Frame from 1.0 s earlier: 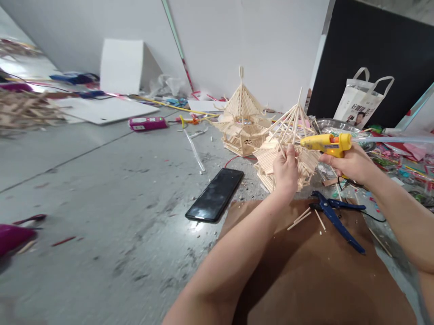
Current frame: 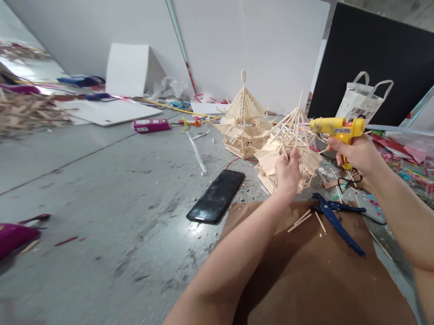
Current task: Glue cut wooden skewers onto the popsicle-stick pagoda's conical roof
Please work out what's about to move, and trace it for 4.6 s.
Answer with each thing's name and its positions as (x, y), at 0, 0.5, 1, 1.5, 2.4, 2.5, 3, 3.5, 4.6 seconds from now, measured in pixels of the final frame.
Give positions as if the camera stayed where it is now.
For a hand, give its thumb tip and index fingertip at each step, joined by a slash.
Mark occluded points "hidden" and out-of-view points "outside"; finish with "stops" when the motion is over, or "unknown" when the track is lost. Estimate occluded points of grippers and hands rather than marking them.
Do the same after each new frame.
yellow hot glue gun: (340, 129) (334, 114) (334, 114) (333, 114) (333, 115) (333, 115) (333, 115) (333, 115) (343, 150)
right hand: (327, 141)/(328, 146) (319, 124)/(322, 128) (320, 124)/(323, 129) (319, 125)/(322, 130) (320, 125)/(322, 129) (319, 126)/(322, 130) (319, 125)/(321, 129) (320, 126)/(325, 133) (331, 159)/(332, 161)

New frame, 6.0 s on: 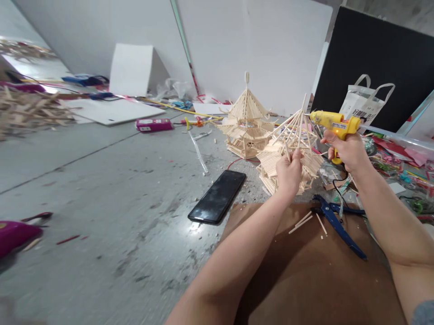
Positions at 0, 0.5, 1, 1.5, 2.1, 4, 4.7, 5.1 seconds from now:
yellow hot glue gun: (337, 125) (362, 140) (349, 128) (338, 123) (339, 123) (367, 183) (380, 193) (380, 193)
cut wooden skewer: (288, 153) (287, 154) (287, 154) (287, 154) (287, 154) (315, 185) (309, 190) hidden
left hand: (299, 148)/(301, 161) (298, 148)/(302, 158) (298, 148)/(301, 160) (298, 149)/(302, 158) (298, 149)/(302, 159) (315, 187)/(314, 198) (309, 193)/(303, 198) (304, 191)/(299, 194)
right hand: (324, 131)/(324, 135) (349, 144)/(348, 148) (332, 133)/(330, 137) (325, 128)/(322, 135) (325, 127)/(321, 135) (364, 179)/(368, 185) (317, 152)/(316, 154) (321, 155)/(322, 155)

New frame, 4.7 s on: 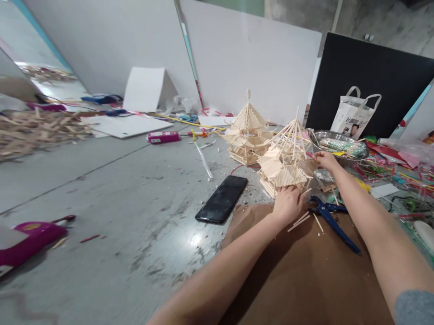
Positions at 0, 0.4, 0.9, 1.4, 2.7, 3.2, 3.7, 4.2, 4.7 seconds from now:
cut wooden skewer: (305, 191) hidden hidden hidden (304, 180) (322, 178) (316, 166) (310, 157) (296, 140)
left hand: (305, 194)/(300, 199) (301, 192)/(296, 196) (283, 182)/(280, 187) (276, 179)/(274, 185) (305, 183)/(297, 195) (312, 193)/(312, 202) (314, 187)/(309, 200) (313, 174)/(311, 181) (298, 151)/(298, 160)
right hand: (313, 157)/(312, 158) (316, 159)/(317, 159) (312, 169)/(313, 168) (306, 175)/(307, 174) (309, 180)/(303, 178) (330, 165)/(334, 161) (312, 177)/(308, 181) (313, 159)/(311, 164) (304, 125)/(309, 121)

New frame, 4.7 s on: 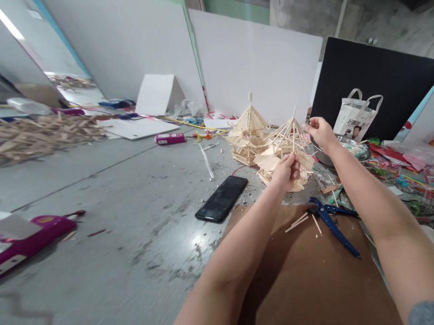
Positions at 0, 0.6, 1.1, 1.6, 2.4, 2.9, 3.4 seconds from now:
right hand: (302, 125)/(307, 122) (301, 126)/(303, 128) (297, 126)/(300, 131) (291, 128)/(297, 137) (288, 132)/(293, 137) stops

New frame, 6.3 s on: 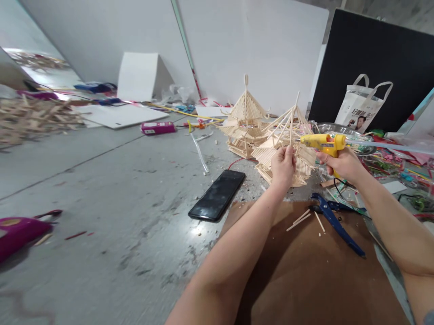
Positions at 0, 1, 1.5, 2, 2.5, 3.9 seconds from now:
yellow hot glue gun: (327, 144) (324, 143) (331, 140) (332, 127) (333, 111) (325, 107)

